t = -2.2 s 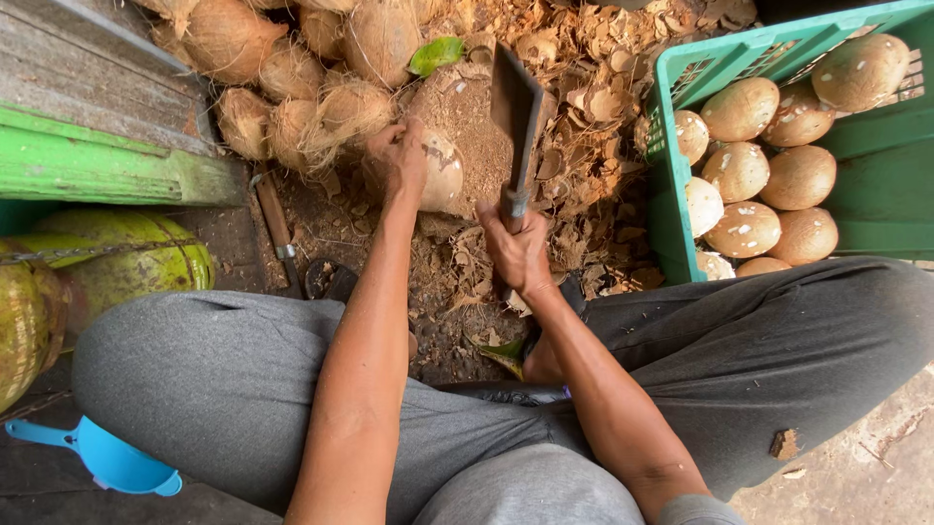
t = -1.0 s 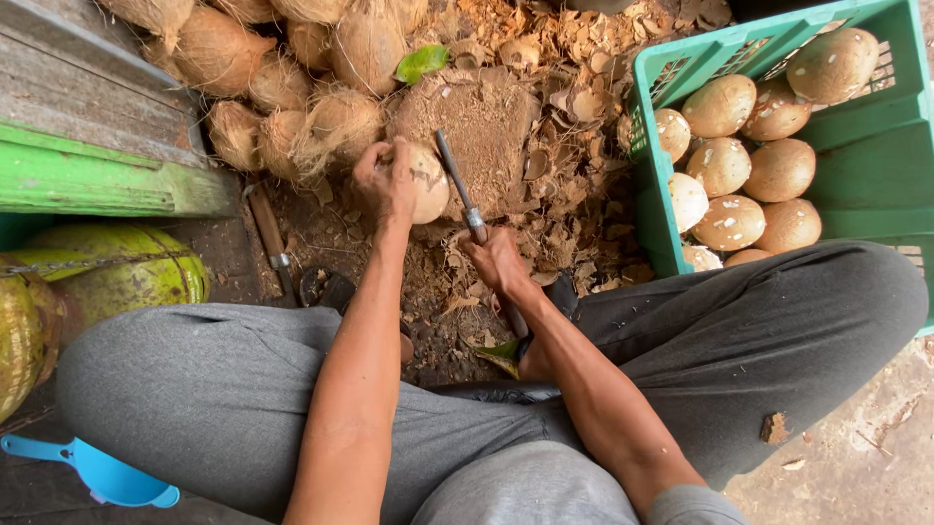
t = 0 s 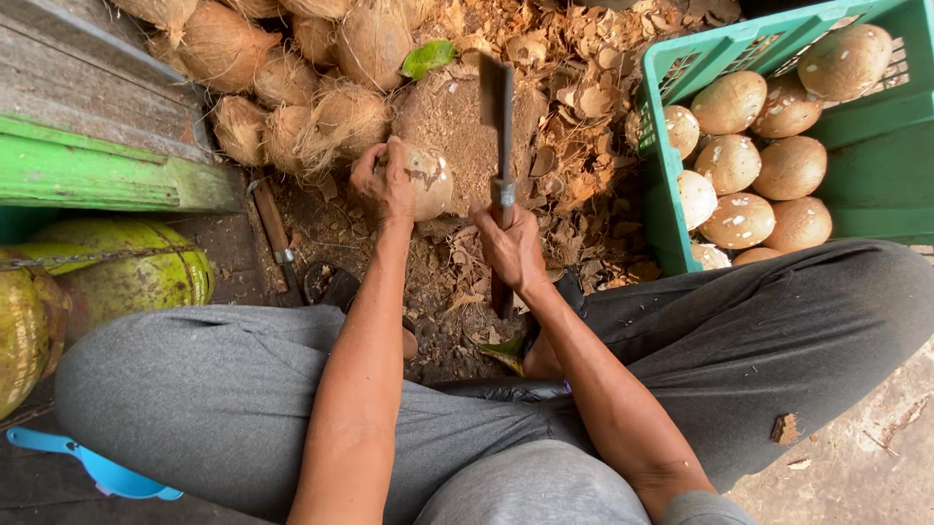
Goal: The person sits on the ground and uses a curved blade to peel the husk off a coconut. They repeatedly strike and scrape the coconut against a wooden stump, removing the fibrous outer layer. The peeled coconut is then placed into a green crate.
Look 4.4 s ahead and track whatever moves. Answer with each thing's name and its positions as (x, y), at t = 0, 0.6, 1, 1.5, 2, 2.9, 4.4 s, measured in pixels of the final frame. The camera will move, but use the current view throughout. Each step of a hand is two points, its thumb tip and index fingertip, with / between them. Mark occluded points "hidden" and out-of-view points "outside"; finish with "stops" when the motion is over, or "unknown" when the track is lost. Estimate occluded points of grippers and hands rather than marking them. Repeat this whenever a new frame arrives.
wooden-handled chopping blade: (504, 193) (474, 213) (520, 186) (467, 213) (511, 180) (490, 206) (484, 200)
smooth tan coconut with white spots: (419, 182) (417, 180) (414, 185) (364, 190) (413, 188) (426, 171) (429, 171)
left hand: (393, 143)/(390, 149) (430, 168)/(362, 156) (431, 168)/(369, 159) (355, 159)/(333, 178) (405, 152)/(386, 153) (434, 142)/(409, 138) (413, 137)/(410, 154)
right hand: (472, 215)/(483, 237) (456, 237)/(468, 252) (493, 206)/(503, 223) (461, 236)/(480, 247) (495, 211)/(502, 213) (476, 225)/(495, 244) (474, 215)/(480, 231)

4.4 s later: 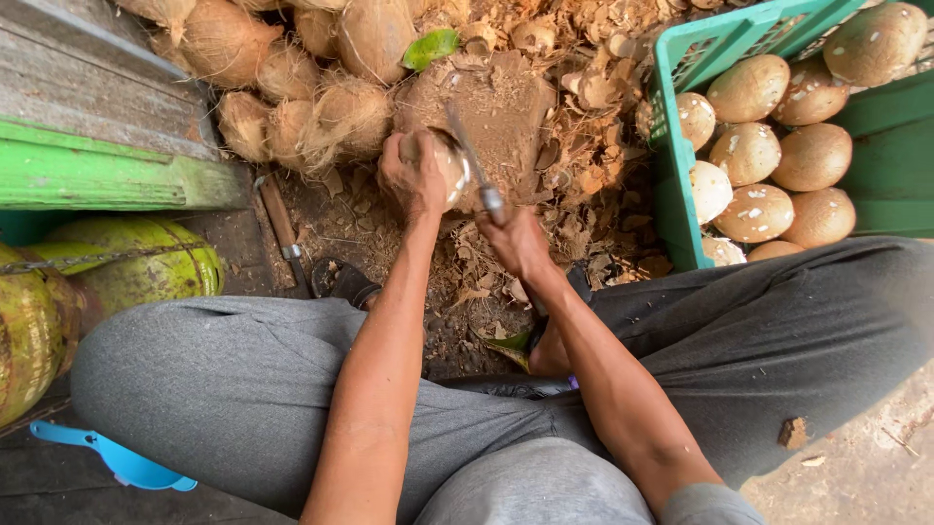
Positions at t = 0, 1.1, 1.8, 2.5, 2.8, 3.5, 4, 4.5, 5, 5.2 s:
wooden-handled chopping blade: (492, 198) (488, 205) (485, 213) (503, 185) (493, 197) (500, 178) (513, 189) (479, 211) (485, 205) (484, 203)
smooth tan coconut with white spots: (436, 169) (429, 164) (423, 167) (430, 166) (435, 168) (434, 157) (429, 168) (418, 172) (425, 162) (416, 158)
left hand: (419, 135)/(416, 152) (409, 131)/(408, 144) (400, 129)/(396, 147) (408, 122)/(423, 152) (413, 122)/(423, 152) (419, 138)/(424, 150) (408, 131)/(413, 140) (414, 138)/(385, 136) (421, 143)/(402, 135) (404, 138)/(399, 141)
right hand: (481, 214)/(487, 230) (472, 228)/(480, 248) (472, 231)/(473, 244) (489, 209)/(498, 220) (476, 211)/(493, 234) (485, 205)/(496, 229) (491, 202)/(503, 226) (461, 226)/(479, 247) (466, 222)/(475, 236) (471, 232)/(480, 249)

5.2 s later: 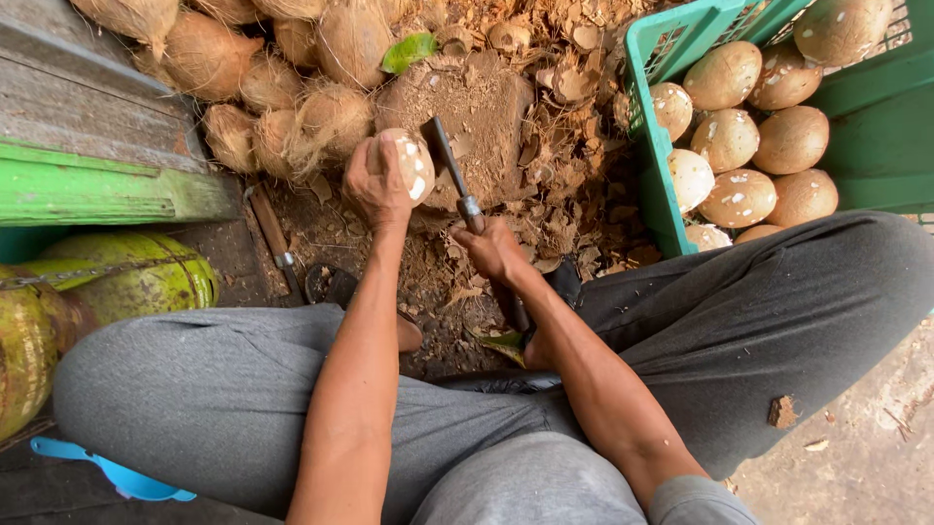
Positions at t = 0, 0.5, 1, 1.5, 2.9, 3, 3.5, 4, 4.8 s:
wooden-handled chopping blade: (468, 207) (480, 206) (491, 205) (485, 198) (519, 174) (532, 189) (518, 176) (532, 167) (551, 197)
smooth tan coconut with white spots: (400, 168) (414, 184) (410, 187) (411, 182) (467, 154) (561, 125) (918, 92) (801, 129) (801, 129)
hairy brown coconut: (336, 122) (336, 122) (336, 122) (336, 122) (336, 122) (336, 122) (336, 122) (336, 122) (353, 142)
left hand: (386, 149)/(382, 152) (391, 145)/(405, 167) (384, 142)/(398, 160) (397, 143)/(403, 153) (454, 118)/(436, 117) (539, 85)/(516, 94) (743, 118)/(714, 118) (374, 135)/(374, 141) (385, 165)/(327, 82)
right hand: (458, 237)/(468, 252) (471, 221)/(480, 237) (480, 218)/(487, 236) (476, 215)/(487, 234) (501, 189)/(516, 205) (498, 187)/(512, 204) (498, 193)/(515, 209) (503, 185)/(514, 207) (531, 211)/(540, 229)

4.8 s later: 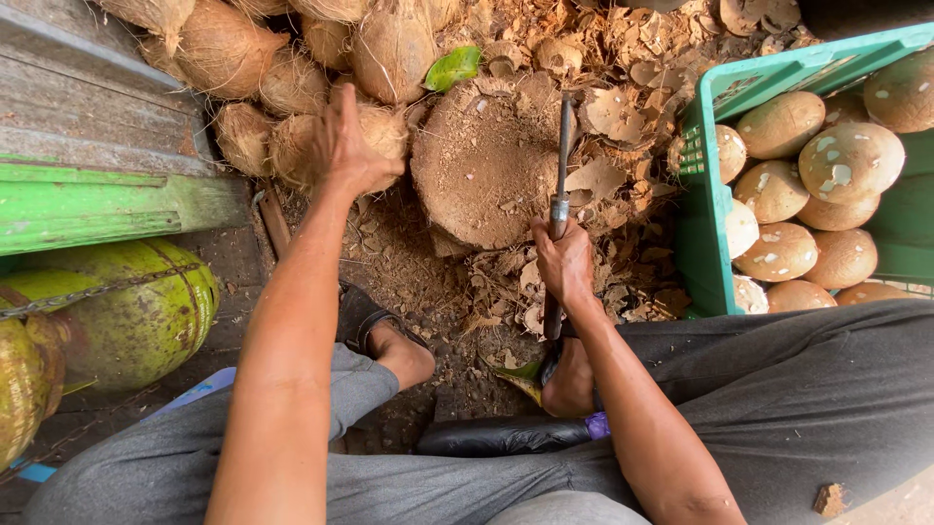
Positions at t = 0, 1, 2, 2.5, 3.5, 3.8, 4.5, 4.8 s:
wooden-handled chopping blade: (560, 210) (532, 188) (509, 220) (500, 226) (512, 210) (510, 203) (483, 234) (483, 234)
hairy brown coconut: (368, 146) (435, 179) (437, 179) (429, 186) (424, 181) (422, 182) (428, 199) (427, 196)
left hand: (396, 170)/(344, 86) (404, 122)/(405, 145) (415, 131)/(404, 165) (409, 122)/(406, 147) (422, 150)/(405, 141) (411, 143)/(397, 131) (439, 183)/(435, 158) (440, 186)/(435, 155)
right hand: (540, 223)/(548, 241) (511, 200)/(520, 211) (482, 231)/(490, 243) (485, 241)/(492, 252) (492, 238)/(509, 253) (503, 226)/(512, 225) (440, 157)/(444, 128) (453, 154)/(456, 162)

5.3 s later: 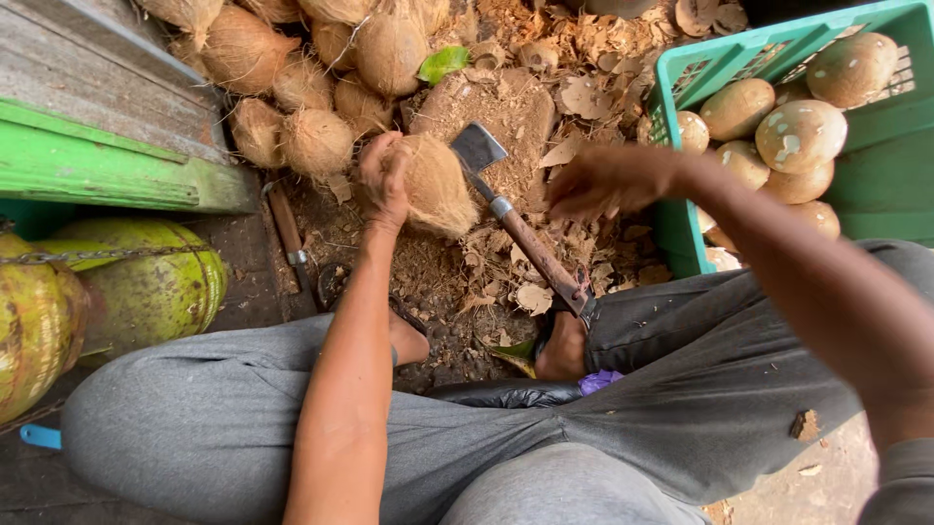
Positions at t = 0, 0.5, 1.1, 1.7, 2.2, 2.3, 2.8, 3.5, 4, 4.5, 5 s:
wooden-handled chopping blade: (501, 207) (509, 200) (581, 137) (600, 155) (581, 155) (641, 101) (513, 209) (513, 209) (515, 205) (510, 198) (514, 197)
hairy brown coconut: (429, 182) (450, 166) (450, 158) (455, 169) (452, 181) (453, 168) (447, 166) (447, 158) (451, 171) (436, 157) (446, 170)
left hand: (403, 147)/(402, 135) (417, 132)/(404, 150) (444, 143)/(414, 131) (424, 132)/(420, 153) (424, 145)/(417, 161) (428, 147)/(422, 160) (422, 143)/(414, 149) (420, 123)/(421, 137) (430, 118)/(419, 132) (411, 117)/(406, 130) (420, 127)/(415, 141)
right hand: (560, 199)/(559, 204) (524, 224)/(549, 183) (555, 168)/(560, 158) (567, 178)/(568, 209) (547, 179)/(556, 209) (570, 154)/(575, 193) (500, 225)/(510, 247) (501, 219)/(512, 232) (491, 226)/(505, 244) (495, 219)/(502, 240) (496, 219)/(510, 240)

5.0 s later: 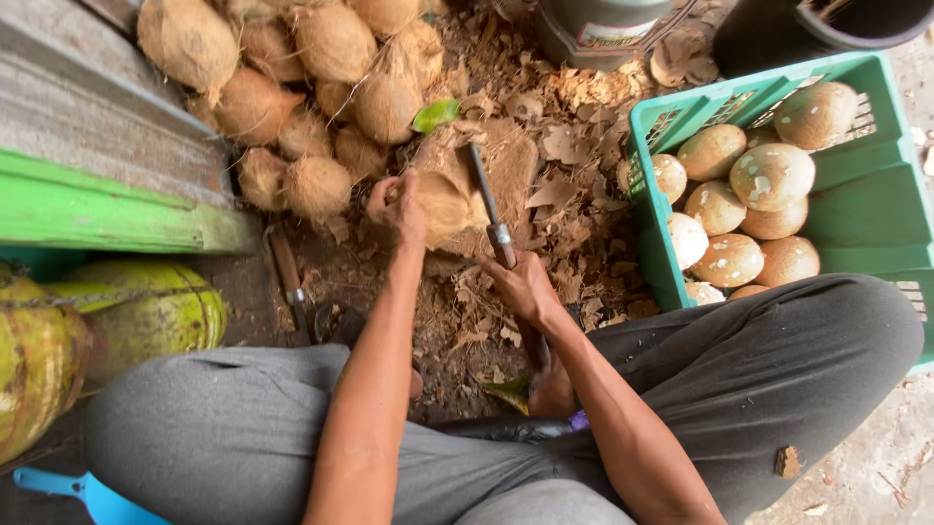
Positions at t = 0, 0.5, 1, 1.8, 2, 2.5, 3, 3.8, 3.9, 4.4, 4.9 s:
wooden-handled chopping blade: (499, 235) (489, 236) (490, 248) (492, 244) (517, 225) (521, 216) (548, 209) stops
hairy brown coconut: (435, 206) (426, 208) (427, 217) (436, 206) (436, 211) (427, 212) (429, 221) (419, 217) (421, 210) (430, 219) (424, 225)
tuft of brown husk fibre: hidden hidden hidden (489, 197) (490, 207) (487, 210) (481, 228) (464, 231) (465, 229) (598, 146) (651, 53)
left hand: (409, 166)/(404, 179) (403, 157)/(397, 166) (413, 171)/(401, 184) (419, 170)/(410, 180) (425, 173)/(410, 182) (412, 178)/(402, 187) (423, 196)/(397, 186) (426, 178)/(391, 166) (428, 181)/(397, 175) (457, 211)/(424, 177) (459, 215)/(421, 182)
right hand: (484, 252)/(498, 273) (479, 258)/(494, 266) (484, 261)/(490, 277) (486, 255)/(501, 273) (497, 247)/(513, 268) (511, 239)/(523, 254) (487, 207)/(507, 176) (458, 246)/(476, 246) (464, 246)/(482, 255) (619, 144)/(636, 148) (616, 102)/(629, 90)

